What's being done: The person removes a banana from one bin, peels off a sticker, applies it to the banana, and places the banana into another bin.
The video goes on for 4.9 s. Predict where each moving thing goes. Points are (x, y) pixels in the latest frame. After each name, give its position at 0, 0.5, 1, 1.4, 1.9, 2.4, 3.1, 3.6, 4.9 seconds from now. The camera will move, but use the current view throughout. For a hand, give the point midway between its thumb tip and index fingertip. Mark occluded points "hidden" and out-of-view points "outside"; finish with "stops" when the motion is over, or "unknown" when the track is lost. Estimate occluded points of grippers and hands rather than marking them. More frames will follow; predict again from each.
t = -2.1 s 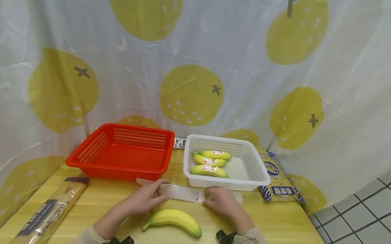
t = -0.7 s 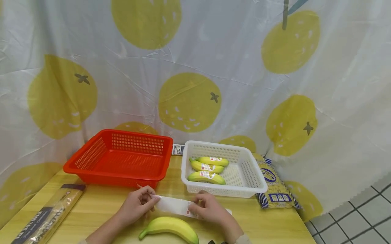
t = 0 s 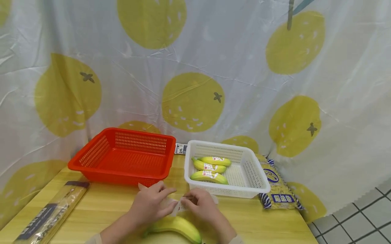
printed fruit sticker: (176, 208) (176, 204) (174, 206) (175, 200) (176, 201) (176, 201) (176, 203) (177, 201) (179, 199)
right hand: (178, 201) (178, 198) (178, 197) (177, 199) (172, 206) (174, 205) (174, 207) (176, 204) (177, 201)

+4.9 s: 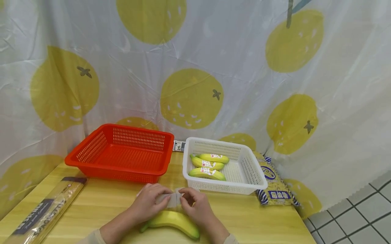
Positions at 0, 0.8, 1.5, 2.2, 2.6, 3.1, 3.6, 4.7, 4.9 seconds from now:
white sticker backing strip: (172, 199) (170, 198) (169, 196) (169, 195) (167, 195) (166, 195) (164, 194) (167, 193) (167, 193)
printed fruit sticker: (178, 195) (178, 195) (179, 194) (180, 194) (180, 194) (180, 195) (177, 195) (171, 203) (169, 204)
left hand: (167, 197) (166, 195) (163, 193) (160, 191) (158, 191) (156, 190) (147, 190) (163, 195) (164, 196)
right hand: (175, 197) (175, 198) (177, 198) (179, 199) (179, 199) (179, 199) (180, 199) (173, 206) (173, 206)

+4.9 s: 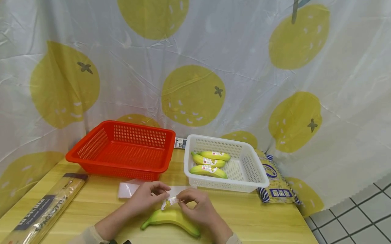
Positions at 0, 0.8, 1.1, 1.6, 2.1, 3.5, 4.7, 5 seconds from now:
yellow banana: (172, 217) (172, 217) (172, 217) (172, 217) (172, 217) (173, 211) (174, 208) (175, 208)
printed fruit sticker: (170, 202) (171, 200) (174, 202) (173, 211) (174, 211) (172, 208) (174, 206) (175, 206)
left hand: (165, 194) (165, 196) (165, 197) (167, 202) (167, 203) (169, 211) stops
right hand: (174, 203) (176, 201) (178, 195) (176, 207) (177, 207) (174, 210) (176, 211) (177, 212)

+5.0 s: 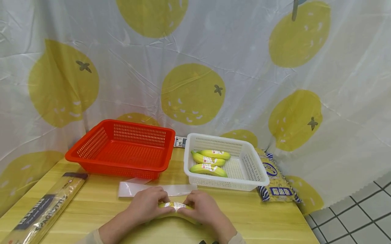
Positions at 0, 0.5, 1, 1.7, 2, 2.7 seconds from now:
yellow banana: (175, 207) (178, 211) (193, 215) (211, 169) (210, 170) (208, 175)
printed fruit sticker: (175, 205) (179, 209) (195, 213) (214, 166) (210, 168) (209, 173)
left hand: (166, 210) (176, 185) (185, 174) stops
right hand: (177, 211) (182, 213) (195, 218) (220, 172) (220, 174) (215, 177)

